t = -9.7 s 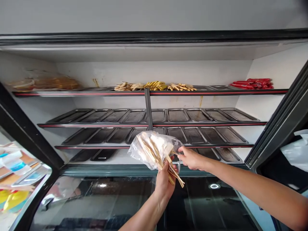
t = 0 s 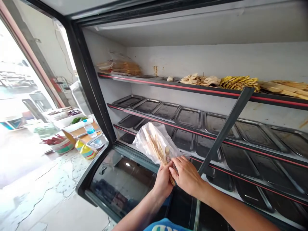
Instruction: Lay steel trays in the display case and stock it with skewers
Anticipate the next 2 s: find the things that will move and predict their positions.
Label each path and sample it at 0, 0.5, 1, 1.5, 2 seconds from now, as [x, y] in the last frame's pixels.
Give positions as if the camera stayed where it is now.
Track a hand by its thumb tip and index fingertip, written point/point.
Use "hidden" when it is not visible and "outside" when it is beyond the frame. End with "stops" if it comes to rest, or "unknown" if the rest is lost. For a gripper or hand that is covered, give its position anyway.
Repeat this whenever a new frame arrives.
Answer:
clear plastic bag of skewers: [155, 145] [155, 141] [163, 144] [173, 143] [182, 145]
small bunch of bamboo skewers: hidden hidden [183, 170] [192, 172] [202, 180]
left hand: [174, 161]/[175, 160] [172, 158]/[171, 157] [178, 167]/[180, 163] [184, 165]/[185, 160] [191, 166]/[192, 163]
right hand: [172, 166]/[170, 162] [173, 162]/[170, 161] [176, 170]/[175, 167] [187, 161]/[187, 167] [194, 171]/[197, 171]

